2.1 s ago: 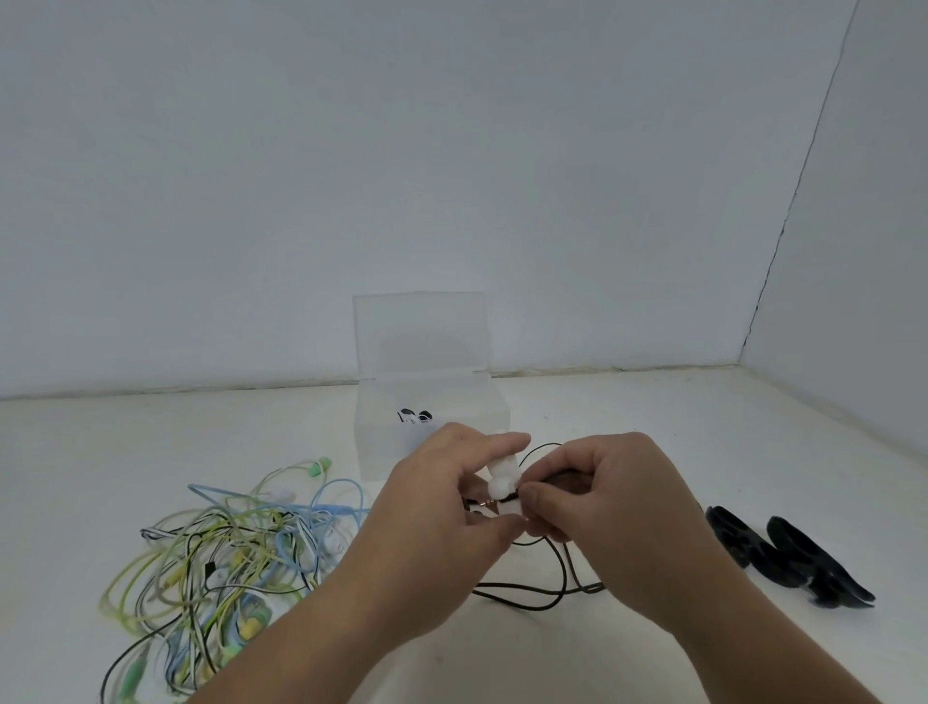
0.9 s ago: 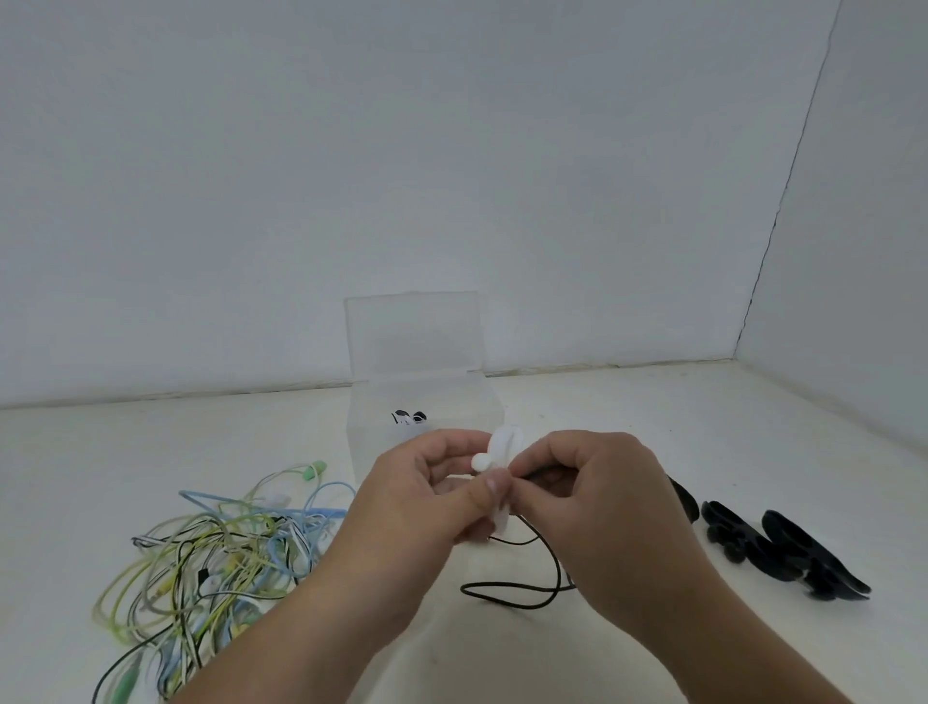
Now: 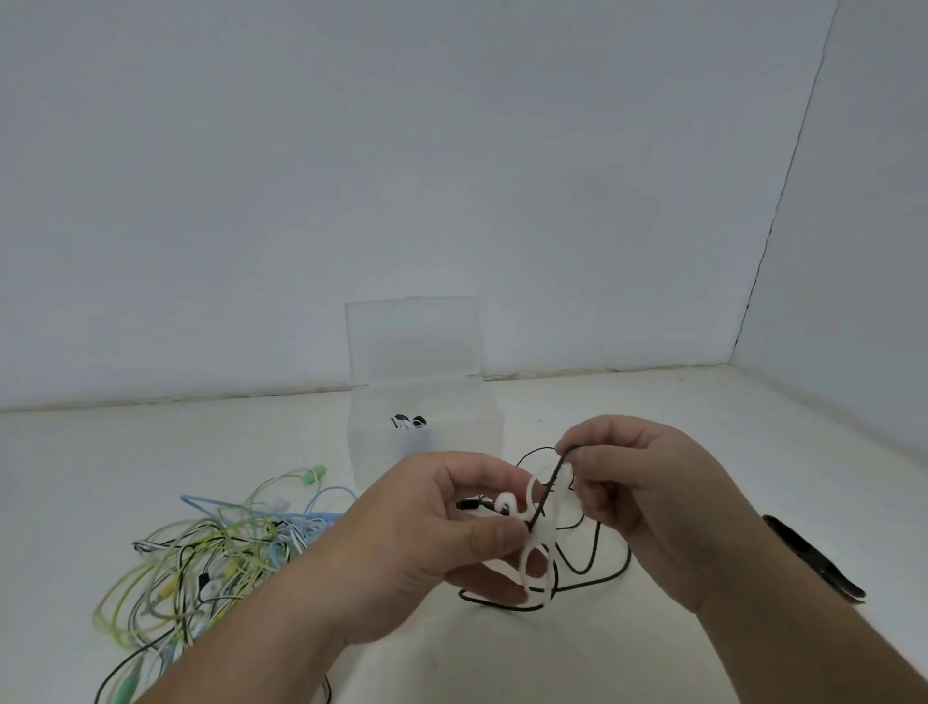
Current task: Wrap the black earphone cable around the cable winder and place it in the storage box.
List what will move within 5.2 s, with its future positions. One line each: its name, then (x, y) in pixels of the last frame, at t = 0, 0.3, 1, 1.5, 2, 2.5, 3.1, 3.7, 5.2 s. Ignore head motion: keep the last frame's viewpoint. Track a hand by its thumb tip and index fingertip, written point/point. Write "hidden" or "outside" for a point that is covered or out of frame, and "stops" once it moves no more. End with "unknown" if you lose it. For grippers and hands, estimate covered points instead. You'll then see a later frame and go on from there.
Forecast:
white cable winder: (536, 530) (493, 463) (495, 487) (526, 515) (475, 446) (492, 485) (498, 461) (475, 451) (391, 409)
black earphones: (558, 540) (523, 546) (531, 535) (543, 540) (503, 521) (521, 535) (520, 549) (517, 556) (509, 511)
left hand: (527, 530)/(549, 504) (500, 463)/(493, 440) (492, 493)/(505, 462) (521, 516)/(534, 486) (474, 439)/(471, 422) (490, 503)/(497, 472) (501, 468)/(496, 435) (463, 452)/(473, 429) (383, 402)/(381, 399)
right hand: (561, 475)/(554, 468) (489, 500)/(507, 550) (514, 487)/(547, 526) (550, 433)/(540, 463) (500, 492)/(487, 548) (510, 477)/(516, 500) (502, 506)/(508, 557) (520, 510)/(551, 565) (533, 483)/(532, 509)

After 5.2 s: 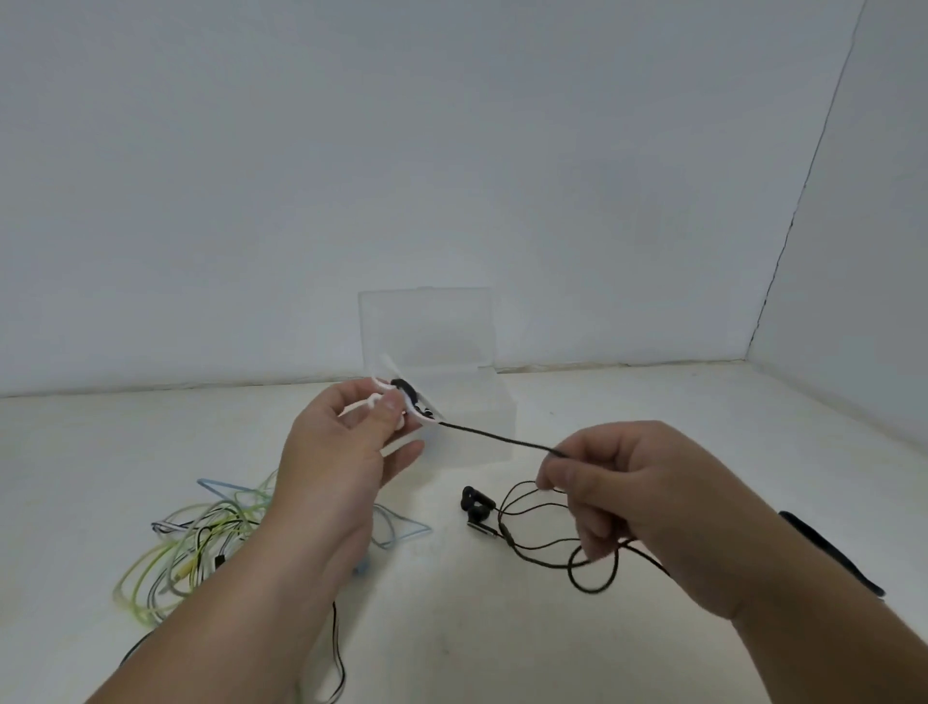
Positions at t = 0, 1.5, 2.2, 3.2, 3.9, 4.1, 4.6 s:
white cable winder: (405, 398) (560, 494) (514, 487) (473, 434) (539, 508) (539, 475) (400, 371)
black earphones: (522, 501) (567, 508) (533, 517) (509, 498) (544, 525) (541, 492) (524, 464)
left hand: (396, 390)/(395, 387) (549, 504)/(564, 469) (510, 493)/(520, 473) (466, 437)/(467, 429) (536, 512)/(546, 485) (532, 481)/(534, 451) (394, 370)/(387, 364)
right hand: (548, 473)/(546, 499) (561, 472)/(580, 531) (540, 480)/(548, 516) (512, 504)/(511, 554) (551, 426)/(574, 470) (550, 429)/(546, 484) (565, 495)/(546, 479)

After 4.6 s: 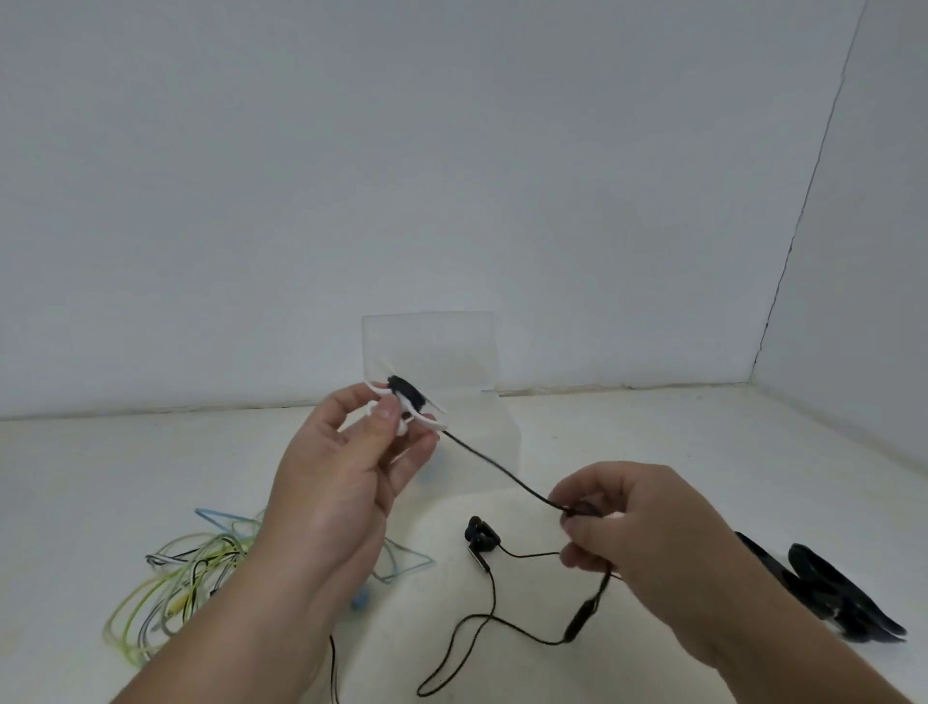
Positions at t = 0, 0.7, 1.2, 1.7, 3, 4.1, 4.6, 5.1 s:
white cable winder: (403, 398) (281, 415) (492, 448) (523, 517) (370, 396) (179, 4) outside (437, 26)
black earphones: (529, 494) (506, 442) (501, 460) (535, 519) (509, 468) (545, 363) (498, 293) (504, 362)
left hand: (397, 397)/(390, 391) (277, 401)/(253, 405) (502, 444)/(487, 430) (525, 533)/(530, 500) (353, 390)/(356, 393) outside/(136, 14) outside outside
right hand: (571, 525)/(551, 509) (633, 485)/(635, 455) (505, 521)/(491, 518) (557, 457)/(561, 500) (556, 498)/(563, 551) (710, 570)/(704, 570) (812, 603)/(833, 621) (727, 498)/(655, 423)

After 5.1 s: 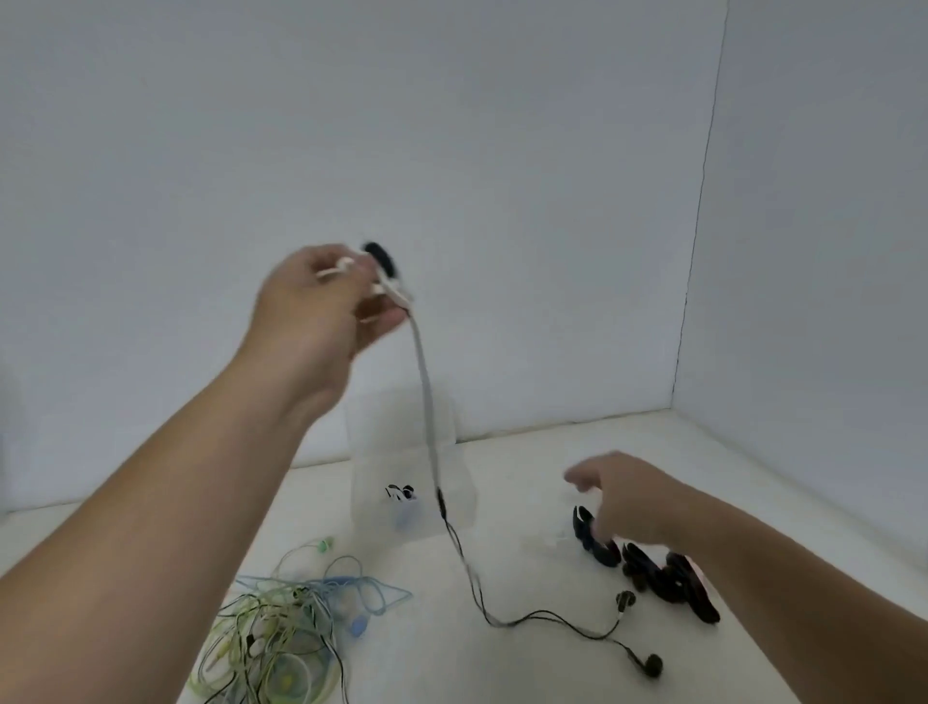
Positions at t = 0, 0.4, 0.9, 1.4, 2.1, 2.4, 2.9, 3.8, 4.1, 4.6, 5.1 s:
white cable winder: (377, 271) (373, 307) (329, 403) (438, 425) (448, 541) (486, 569) (469, 532) (494, 577) (461, 527) (463, 541) (486, 564)
black earphones: (435, 472) (507, 366) (508, 298) (449, 563) (460, 555) (492, 578) (476, 540) (498, 582) (470, 529) (472, 542) (494, 571)
left hand: (362, 256)/(360, 256) (365, 301)/(358, 298) (331, 406)/(322, 397) (426, 423)/(432, 418) (446, 539)/(447, 529) (488, 566)/(493, 551) (472, 526)/(473, 518) (489, 576)/(498, 554) (458, 527)/(460, 516) (463, 539)/(465, 532) (492, 572)/(498, 548)
right hand: (604, 532)/(563, 476) (512, 325)/(476, 391) (552, 270)/(541, 297) (463, 422)/(459, 456) (459, 560)/(462, 588) (497, 529)/(504, 552) (486, 556)/(485, 598) (504, 530)/(500, 554) (483, 563)/(473, 594) (473, 576)/(473, 610) (509, 539)/(506, 572)

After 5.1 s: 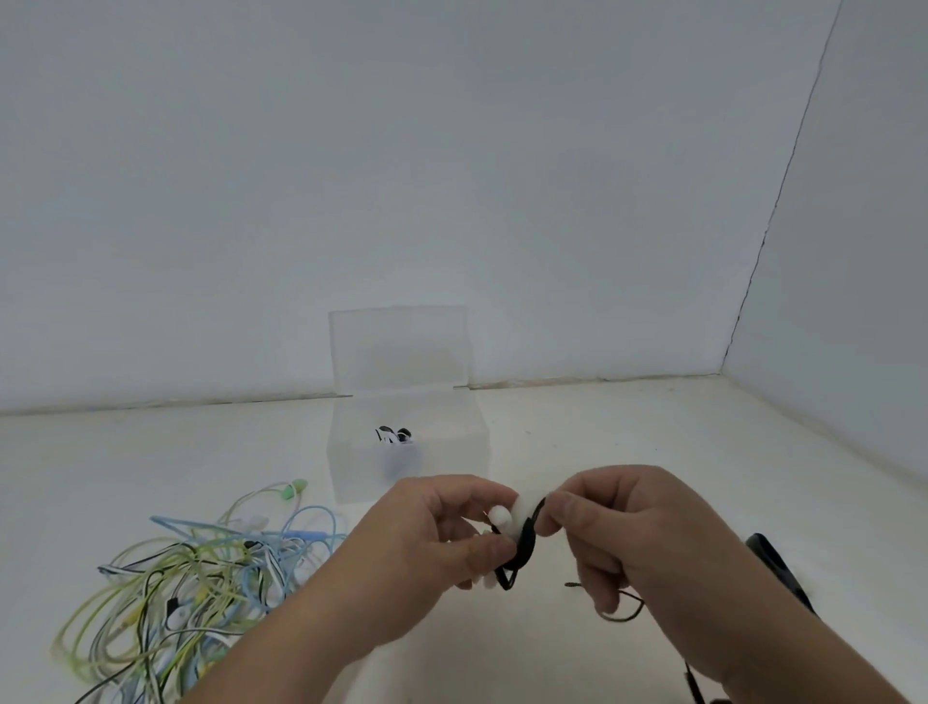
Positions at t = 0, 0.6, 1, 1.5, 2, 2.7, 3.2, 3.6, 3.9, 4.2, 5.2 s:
white cable winder: (510, 534) (531, 579) (531, 568) (546, 549) (495, 495) (523, 527) (495, 498) (502, 493) (510, 521) (503, 523) (480, 479)
black earphones: (523, 546) (541, 594) (520, 558) (538, 537) (492, 481) (519, 518) (490, 496) (491, 480) (504, 517) (499, 524) (475, 474)
left hand: (519, 546)/(529, 513) (553, 637)/(554, 572) (590, 627)/(553, 560) (539, 567)/(575, 511) (499, 500)/(491, 462) (520, 542)/(540, 487) (510, 523)/(501, 468) (501, 510)/(506, 452) (507, 545)/(532, 485) (490, 554)/(532, 508) (485, 505)/(481, 446)
right hand: (549, 503)/(546, 549) (543, 493)/(577, 537) (542, 486)/(544, 536) (579, 464)/(564, 499) (520, 497)/(508, 528) (555, 488)/(575, 537) (515, 512)/(511, 549) (529, 508)/(549, 561) (548, 500)/(544, 536) (540, 507)/(531, 531) (514, 521)/(498, 565)

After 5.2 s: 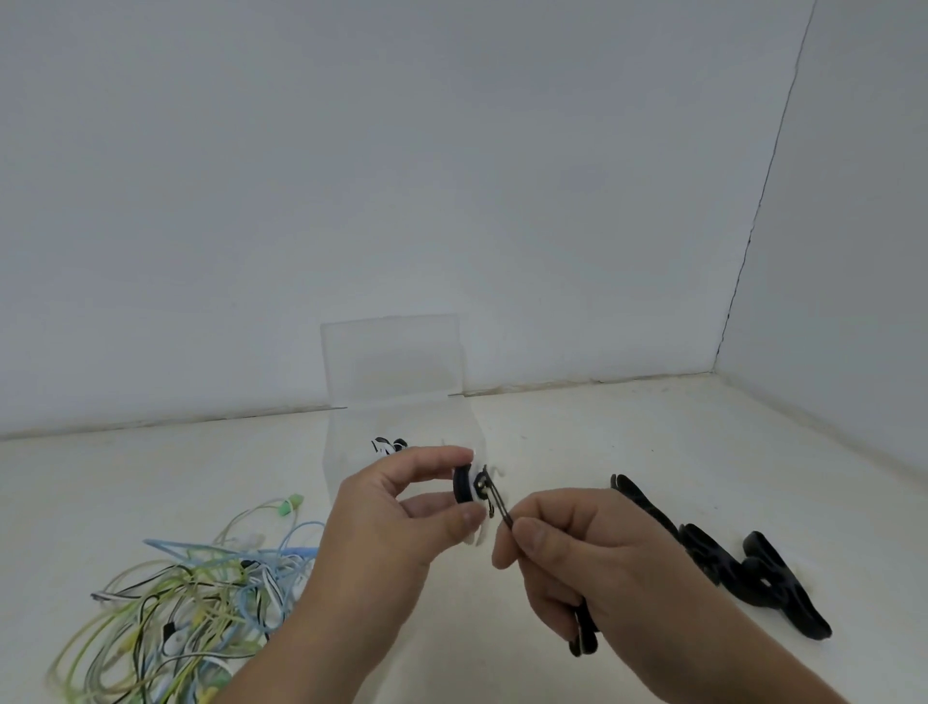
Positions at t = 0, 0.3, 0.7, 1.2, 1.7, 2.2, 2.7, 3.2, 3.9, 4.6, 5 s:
white cable winder: (477, 489) (482, 487) (518, 542) (504, 542) (508, 535) (478, 499) (482, 500) (506, 523) (495, 526) (497, 527) (488, 525)
black earphones: (471, 485) (473, 476) (511, 539) (499, 542) (501, 532) (469, 494) (482, 494) (503, 518) (505, 519) (501, 519) (492, 528)
left hand: (483, 515)/(477, 456) (481, 502)/(478, 454) (517, 582)/(533, 517) (499, 586)/(534, 528) (508, 572)/(521, 509) (486, 525)/(472, 469) (503, 541)/(490, 471) (510, 557)/(518, 495) (524, 538)/(520, 506) (515, 549)/(519, 513) (517, 548)/(520, 519)
right hand: (512, 531)/(498, 576) (514, 548)/(500, 588) (542, 498)/(554, 539) (535, 503)/(523, 541) (534, 507)/(517, 545) (500, 543)/(466, 501) (530, 512)/(522, 514) (539, 502)/(541, 489) (530, 518)/(533, 511) (533, 513)/(524, 516) (515, 532)/(503, 525)

